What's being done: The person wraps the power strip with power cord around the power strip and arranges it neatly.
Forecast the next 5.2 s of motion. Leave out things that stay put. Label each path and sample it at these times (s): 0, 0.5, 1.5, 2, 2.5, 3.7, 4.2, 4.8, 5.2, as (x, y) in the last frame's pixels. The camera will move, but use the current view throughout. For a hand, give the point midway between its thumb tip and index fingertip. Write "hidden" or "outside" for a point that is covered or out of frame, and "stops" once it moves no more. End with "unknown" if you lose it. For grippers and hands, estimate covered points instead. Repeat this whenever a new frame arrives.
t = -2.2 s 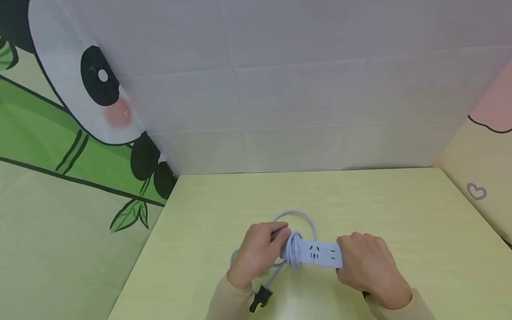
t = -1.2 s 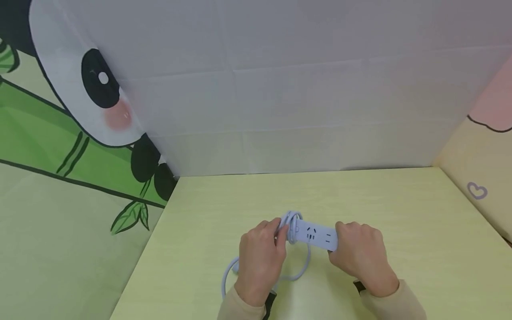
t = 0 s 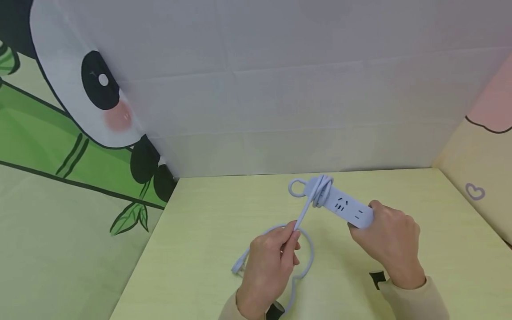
white power strip with cord: (338, 202) (349, 193) (365, 191) (364, 196) (362, 206) (332, 256) (318, 260) (317, 256) (317, 253)
left hand: (294, 229) (295, 226) (308, 231) (300, 237) (293, 241) (284, 231) (282, 229) (284, 228) (288, 228)
right hand: (357, 222) (365, 218) (361, 215) (354, 218) (351, 229) (351, 267) (344, 265) (343, 262) (344, 259)

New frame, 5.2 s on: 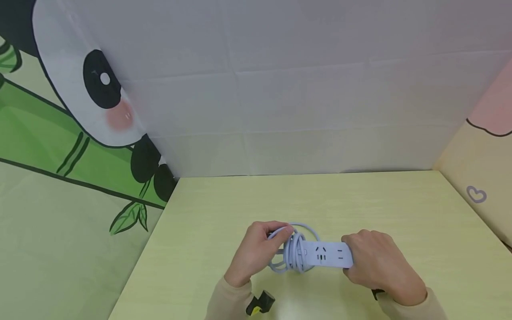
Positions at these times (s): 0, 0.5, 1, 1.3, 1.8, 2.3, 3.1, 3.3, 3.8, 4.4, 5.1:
white power strip with cord: (317, 254) (317, 250) (318, 243) (317, 237) (322, 226) (327, 216) (343, 203) (343, 204) (347, 204) (354, 201) (361, 204)
left hand: (287, 229) (288, 225) (293, 224) (290, 220) (290, 216) (295, 218) (309, 232) (309, 233) (308, 235) (304, 236) (297, 232)
right hand: (344, 261) (343, 257) (344, 251) (343, 244) (348, 237) (350, 229) (359, 223) stops

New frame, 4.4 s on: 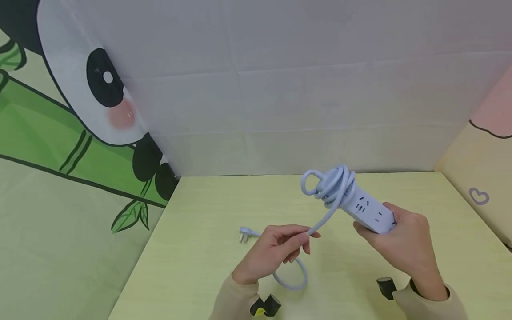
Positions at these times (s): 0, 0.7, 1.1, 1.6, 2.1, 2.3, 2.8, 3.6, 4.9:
white power strip with cord: (356, 202) (363, 204) (356, 217) (346, 237) (338, 251) (334, 257) (328, 262) (322, 252) (325, 226)
left hand: (305, 236) (298, 232) (288, 232) (283, 230) (286, 230) (287, 231) (285, 232) (291, 231) (292, 216)
right hand: (359, 226) (359, 226) (352, 236) (350, 254) (353, 263) (353, 266) (349, 269) (345, 264) (348, 239)

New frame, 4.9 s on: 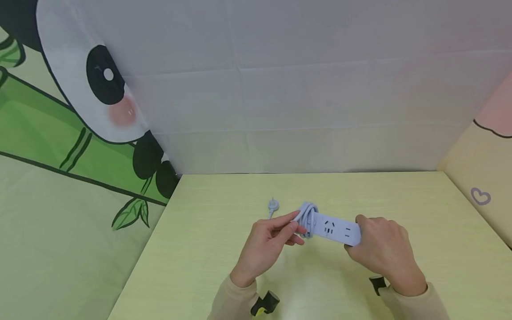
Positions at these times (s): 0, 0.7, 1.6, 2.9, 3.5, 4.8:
white power strip with cord: (326, 227) (345, 207) (354, 204) (360, 205) stops
left hand: (292, 217) (294, 224) (301, 234) (303, 247) (302, 250) (299, 243)
right hand: (349, 240) (362, 230) (367, 228) (368, 231) (366, 232) (353, 228)

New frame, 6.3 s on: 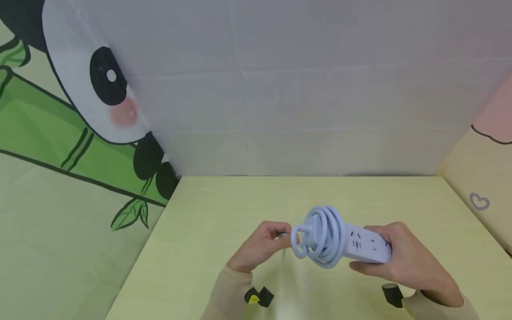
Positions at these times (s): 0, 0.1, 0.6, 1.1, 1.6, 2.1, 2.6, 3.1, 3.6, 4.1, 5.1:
white power strip with cord: (346, 241) (345, 241) (342, 251) (337, 264) (332, 273) (327, 278) (318, 274) (311, 268) (309, 264) (313, 253) (320, 228)
left hand: (289, 241) (289, 241) (291, 243) (291, 249) (289, 256) (289, 255) (287, 247) (280, 239) (272, 240) (266, 233) (278, 222)
right hand: (343, 257) (344, 259) (346, 268) (347, 276) (346, 284) (346, 288) (340, 284) (340, 275) (337, 268) (340, 260) (345, 242)

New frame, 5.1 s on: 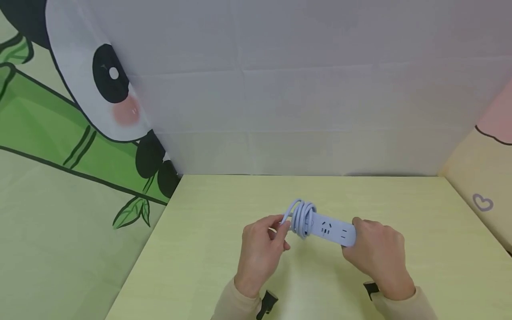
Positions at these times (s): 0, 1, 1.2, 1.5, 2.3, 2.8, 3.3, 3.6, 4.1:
white power strip with cord: (323, 227) (342, 212) (343, 211) (350, 208) (356, 207) (357, 208) (347, 217) (343, 221) (337, 228)
left hand: (282, 220) (299, 229) (301, 230) (306, 233) (314, 253) (320, 268) (319, 263) (317, 261) (313, 254)
right hand: (348, 240) (367, 231) (367, 229) (370, 227) (376, 230) (373, 229) (359, 237) (354, 240) (349, 248)

